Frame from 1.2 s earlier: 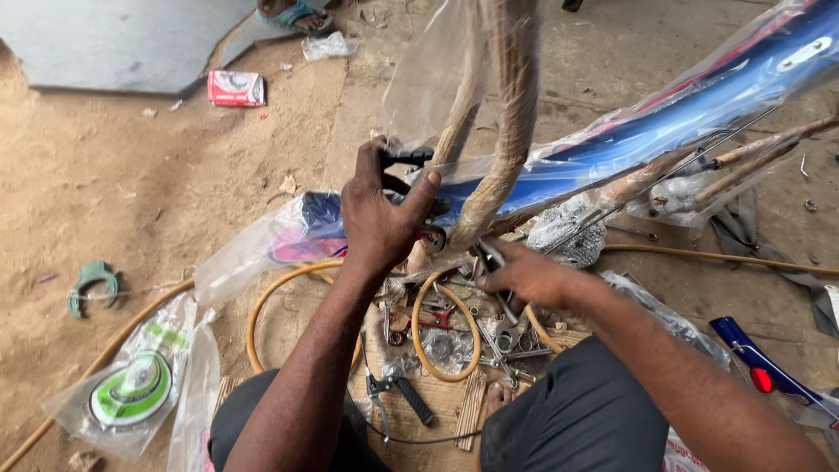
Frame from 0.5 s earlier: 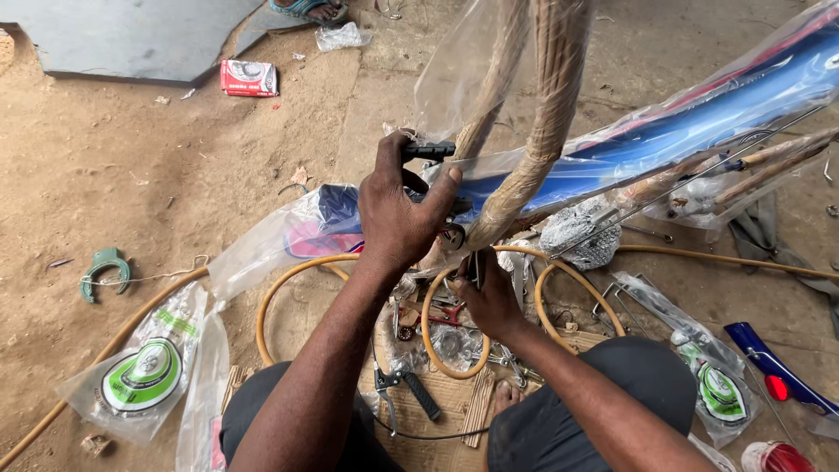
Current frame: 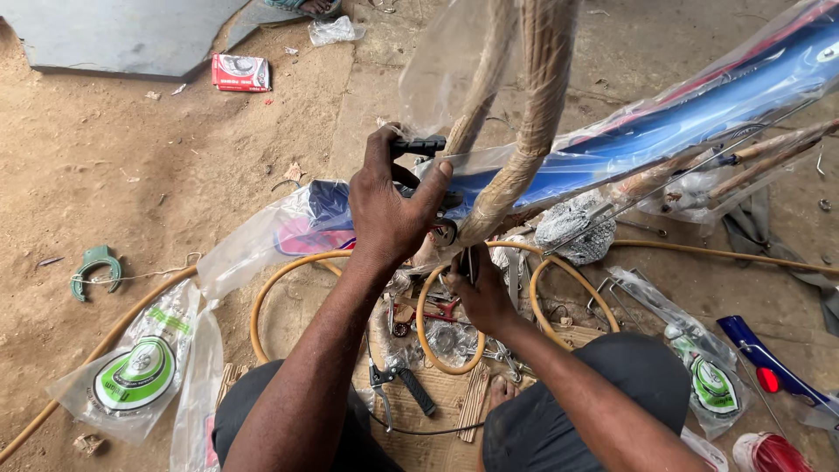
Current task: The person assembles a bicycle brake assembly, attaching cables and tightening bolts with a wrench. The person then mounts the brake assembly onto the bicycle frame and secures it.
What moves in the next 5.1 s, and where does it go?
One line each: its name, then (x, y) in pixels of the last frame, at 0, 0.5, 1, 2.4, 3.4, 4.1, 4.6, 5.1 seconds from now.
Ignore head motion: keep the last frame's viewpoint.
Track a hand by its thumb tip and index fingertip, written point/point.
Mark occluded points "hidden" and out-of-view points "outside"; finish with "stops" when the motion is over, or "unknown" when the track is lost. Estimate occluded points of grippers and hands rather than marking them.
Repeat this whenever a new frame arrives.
wrapped bicycle frame with blue mudguard: (557, 170) (556, 173) (539, 172) (546, 172) (551, 173) (546, 175) (537, 174) (551, 173)
metal pliers: (471, 264) (471, 263) (467, 263) (485, 253) (472, 269) (468, 262) stops
left hand: (446, 164)/(401, 128) (449, 167)/(398, 118) (375, 108)/(342, 76) (419, 162)/(396, 125) (421, 170)/(391, 131) (415, 161)/(384, 121) (399, 162)/(384, 123) (411, 167)/(394, 128)
right hand: (447, 278)/(455, 263) (452, 279)/(460, 260) (448, 280)/(457, 260) (473, 275)/(479, 243) (450, 284)/(455, 270) (453, 283)/(460, 238) (441, 269)/(444, 252) (443, 273)/(450, 259)

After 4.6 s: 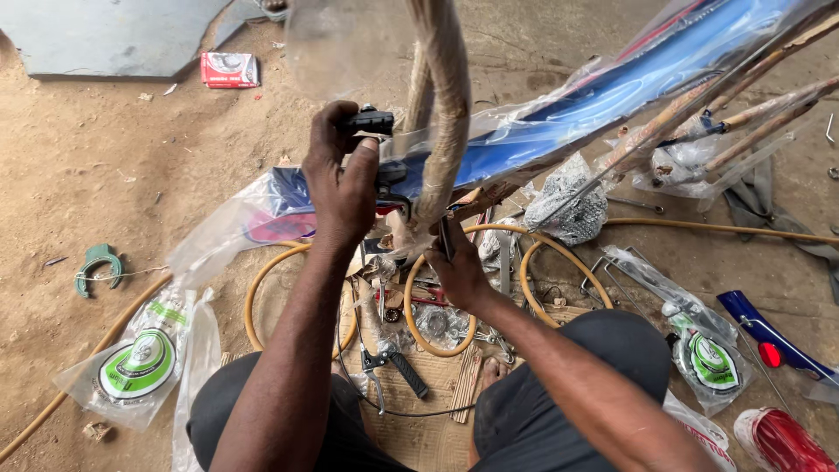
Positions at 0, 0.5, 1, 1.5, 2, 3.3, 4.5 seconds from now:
wrapped bicycle frame with blue mudguard: (511, 151) (530, 151) (484, 136) (457, 120) (622, 165) stops
black brake caliper: (380, 155) (386, 156) (373, 150) (353, 131) hidden hidden hidden
metal pliers: (444, 240) (450, 244) (448, 221) (486, 205) (783, 296) (652, 271) (635, 283)
left hand: (368, 145)/(351, 106) (378, 148)/(361, 110) (359, 129)/(343, 94) (389, 180)/(362, 166) (716, 294)/(706, 274) (657, 281)/(664, 265) (653, 299)/(643, 279)
right hand: (426, 253)/(430, 235) (429, 257)/(436, 242) (442, 249)/(443, 234) (462, 234)/(460, 233) (727, 316)/(737, 288) (799, 354)/(797, 359) outside/(831, 323)

